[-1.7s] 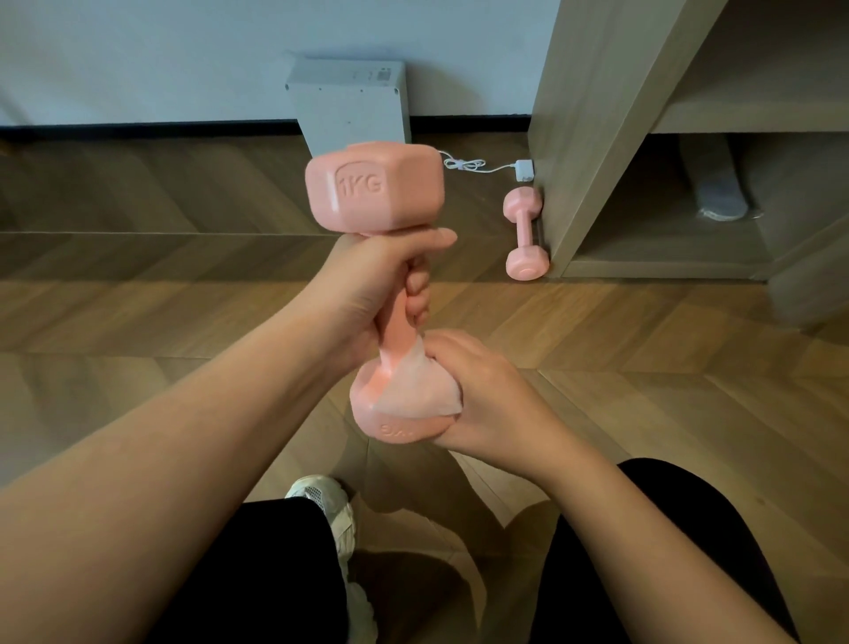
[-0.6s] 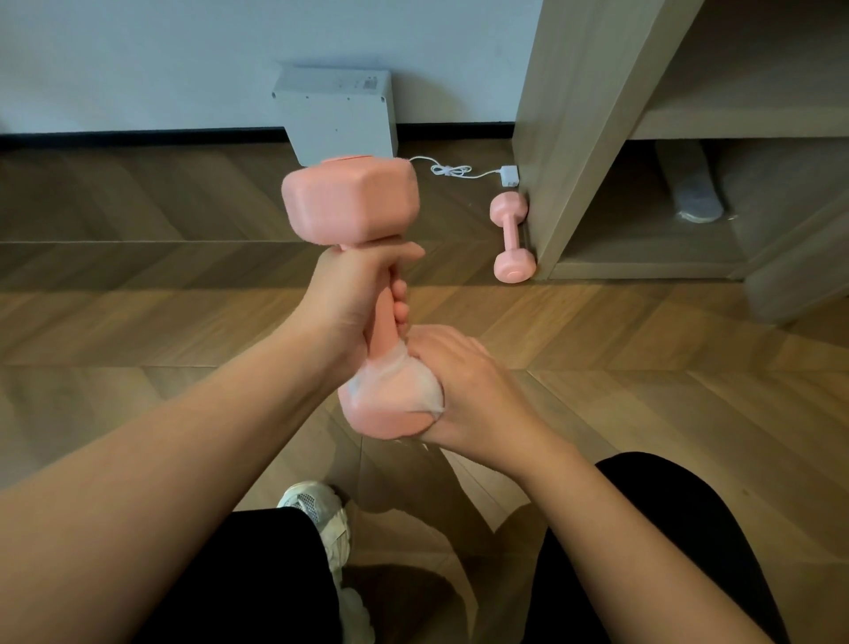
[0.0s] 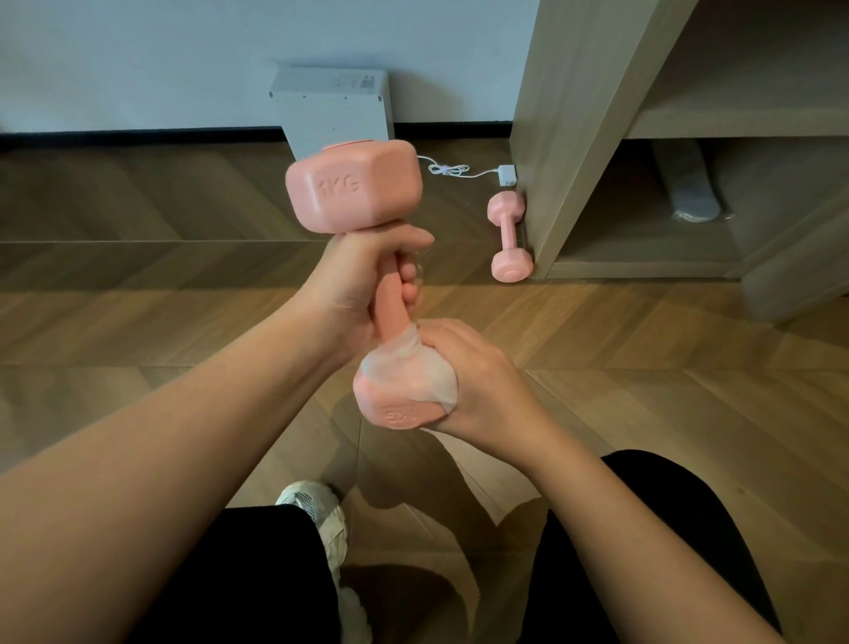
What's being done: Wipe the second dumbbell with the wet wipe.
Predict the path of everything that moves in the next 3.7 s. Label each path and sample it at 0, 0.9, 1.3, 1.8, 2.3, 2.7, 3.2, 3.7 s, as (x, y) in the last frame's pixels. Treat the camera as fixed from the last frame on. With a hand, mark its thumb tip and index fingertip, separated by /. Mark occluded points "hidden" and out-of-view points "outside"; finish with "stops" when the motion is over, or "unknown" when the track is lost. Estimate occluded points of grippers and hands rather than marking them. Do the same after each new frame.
pink 1 kg dumbbell: (381, 288) (404, 283) (422, 282) (416, 287) (430, 280) (423, 278) (433, 272) (430, 270)
white wet wipe: (414, 369) (425, 374) (442, 371) (441, 376) (459, 368) (459, 371) (463, 368) (455, 369)
left hand: (433, 243)/(406, 253) (459, 225)/(435, 252) (485, 238)/(462, 253) (479, 239)/(442, 258) (481, 234)/(461, 248) (475, 232)/(449, 250) (486, 228)/(462, 244) (486, 226)/(464, 244)
right hand: (398, 412)/(404, 340) (418, 404)/(449, 355) (424, 404)/(456, 359) (408, 428)/(441, 367) (425, 417)/(449, 352) (425, 415)/(443, 346) (436, 399)/(453, 339) (443, 379)/(460, 339)

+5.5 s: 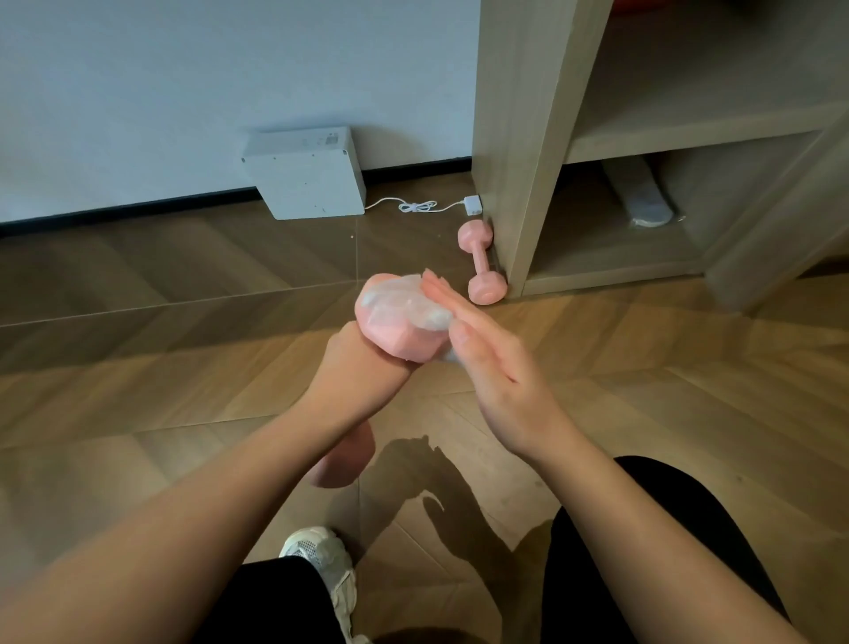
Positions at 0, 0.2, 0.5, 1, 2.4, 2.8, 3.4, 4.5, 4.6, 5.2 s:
pink 1 kg dumbbell: hidden (376, 392) (347, 366) (352, 378) (367, 372) (368, 370) (380, 371) (327, 351) (328, 333) (368, 225)
white wet wipe: hidden (427, 290) (426, 316) (416, 322) (443, 286) (454, 297) (471, 312) (429, 294) (421, 272) (401, 278)

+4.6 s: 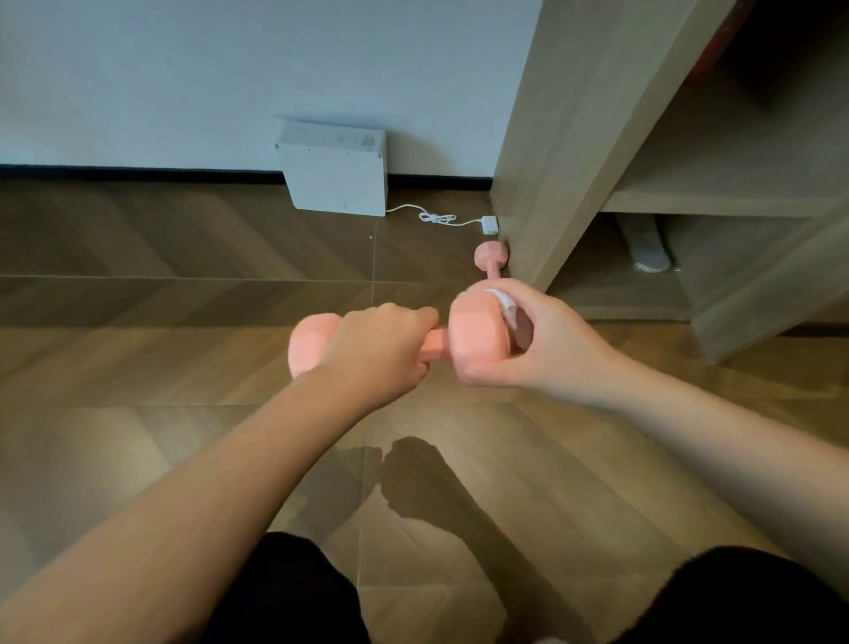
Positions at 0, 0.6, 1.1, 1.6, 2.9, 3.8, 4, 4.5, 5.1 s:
pink 1 kg dumbbell: (401, 343) (449, 250) (378, 303) (338, 332) (349, 305) (324, 317) (325, 321) (319, 326) (306, 303)
white wet wipe: (504, 304) (489, 307) (475, 310) (437, 334) (441, 300) (414, 329) (412, 335) (407, 332) (400, 319)
left hand: (417, 342)/(421, 333) (459, 253)/(458, 265) (390, 261)/(375, 286) (343, 290)/(330, 316) (354, 262)/(351, 281) (326, 269)/(317, 298) (328, 273)/(315, 300) (315, 271)/(313, 296) (308, 249)/(296, 284)
right hand: (459, 371)/(461, 296) (517, 267)/(513, 264) (441, 344)/(447, 289) (406, 373)/(409, 306) (419, 363)/(417, 277) (436, 329)/(408, 301) (430, 338)/(400, 310) (397, 378)/(388, 304) (385, 373)/(385, 295)

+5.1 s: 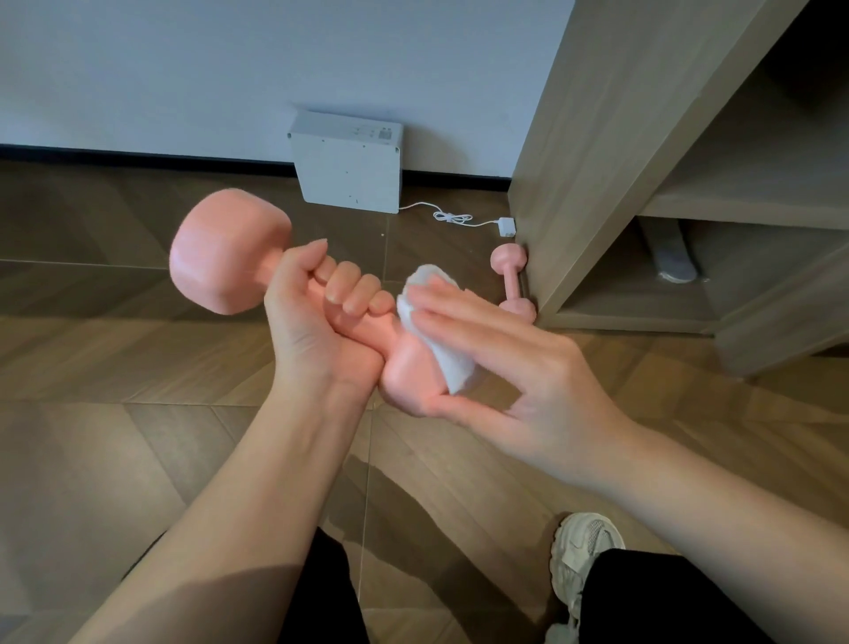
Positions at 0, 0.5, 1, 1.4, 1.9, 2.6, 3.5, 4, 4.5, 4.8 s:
pink 1 kg dumbbell: (328, 308) (330, 327) (348, 332) (338, 337) (332, 300) (331, 322) (337, 330) (334, 337) (352, 323) (341, 305)
white wet wipe: (438, 332) (439, 336) (450, 333) (433, 369) (477, 338) (442, 345) (451, 338) (458, 346) (464, 332) (478, 320)
left hand: (332, 245)/(318, 286) (338, 266)/(320, 302) (354, 277)/(339, 307) (336, 274)/(333, 306) (330, 228)/(317, 276) (329, 259)/(316, 295) (337, 273)/(330, 298) (333, 277)/(327, 302) (357, 267)/(347, 286) (332, 235)/(319, 276)
right hand: (419, 394)/(421, 303) (457, 364)/(423, 316) (453, 331)/(425, 303) (411, 386)/(398, 310) (423, 398)/(412, 313) (423, 374)/(410, 301) (399, 421)/(415, 302) (401, 422)/(412, 309) (413, 414)/(421, 297) (440, 387)/(418, 312)

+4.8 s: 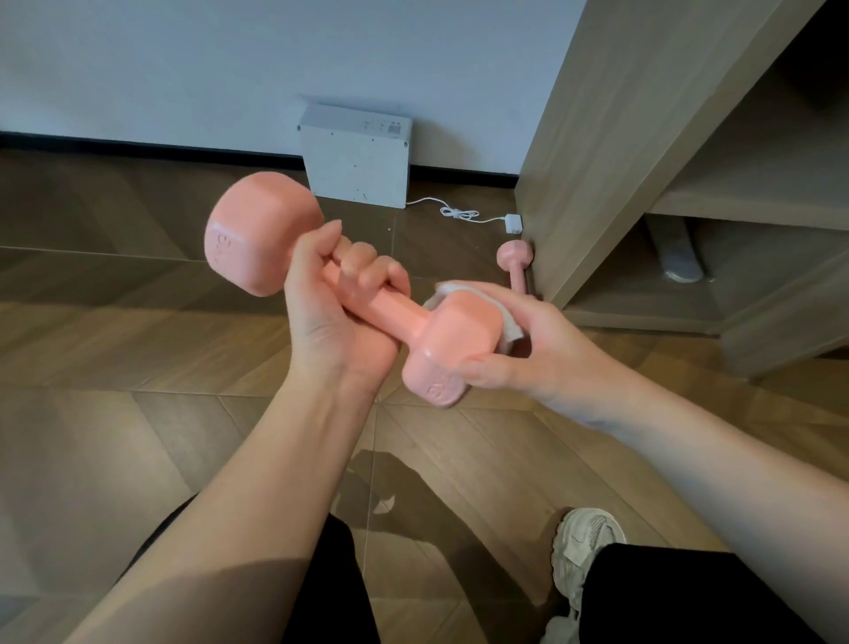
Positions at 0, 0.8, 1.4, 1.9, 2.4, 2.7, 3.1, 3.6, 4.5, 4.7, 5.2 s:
pink 1 kg dumbbell: (358, 292) (337, 313) (362, 287) (339, 299) (335, 316) (339, 311) (344, 319) (372, 332) (391, 333) (382, 332) (391, 319)
white wet wipe: (494, 309) (459, 327) (472, 288) (465, 311) (443, 338) (450, 347) (461, 359) (443, 387) (457, 399) (449, 388) (476, 391)
left hand: (349, 223)/(337, 262) (335, 259)/(321, 285) (351, 228)/(348, 254) (329, 226)/(317, 266) (320, 244)/(316, 278) (321, 244)/(319, 276) (350, 252)/(331, 282) (400, 264)/(376, 296) (423, 280)/(398, 300) (407, 274)/(389, 297) (421, 259)/(388, 309)
right hand: (456, 373)/(432, 301) (434, 357)/(420, 293) (426, 371)/(432, 273) (425, 371)/(418, 287) (428, 359)/(415, 286) (423, 398)/(421, 295) (455, 358)/(427, 326) (436, 419)/(416, 374) (419, 462)/(436, 384) (429, 466)/(424, 380) (433, 442)/(436, 383)

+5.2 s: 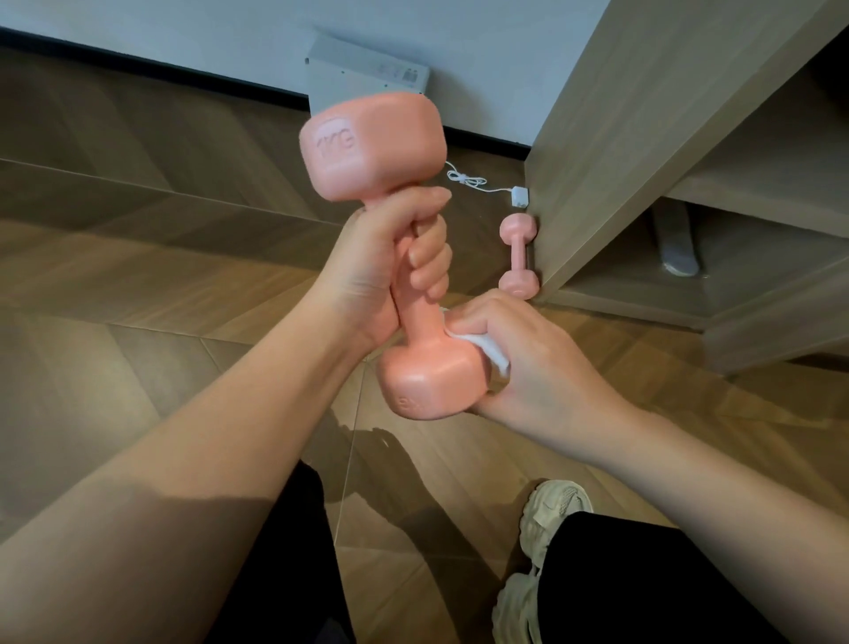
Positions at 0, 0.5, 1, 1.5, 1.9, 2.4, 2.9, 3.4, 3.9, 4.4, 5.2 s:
pink 1 kg dumbbell: (407, 263) (392, 271) (400, 278) (408, 285) (401, 280) (415, 261) (392, 264) (392, 272) (400, 281) (405, 268) (408, 268)
white wet wipe: (486, 349) (442, 339) (458, 356) (459, 359) (459, 343) (489, 343) (438, 352) (440, 354) (459, 349) (471, 358) (469, 345)
left hand: (447, 202)/(410, 249) (422, 218)/(405, 239) (434, 214)/(414, 240) (446, 224)/(422, 248) (436, 216)/(420, 235) (453, 198)/(418, 239) (435, 212)/(410, 239) (431, 220)/(413, 244) (428, 228)/(419, 239) (457, 204)/(416, 244) (441, 213)/(427, 223)
right hand: (436, 395)/(444, 337) (427, 367)/(417, 311) (418, 392)/(418, 331) (445, 356)/(428, 343) (424, 429)/(430, 336) (441, 406)/(438, 323) (453, 347)/(422, 329) (443, 353)/(428, 335) (411, 428)/(425, 338) (441, 406)/(436, 332) (447, 389)/(435, 319)

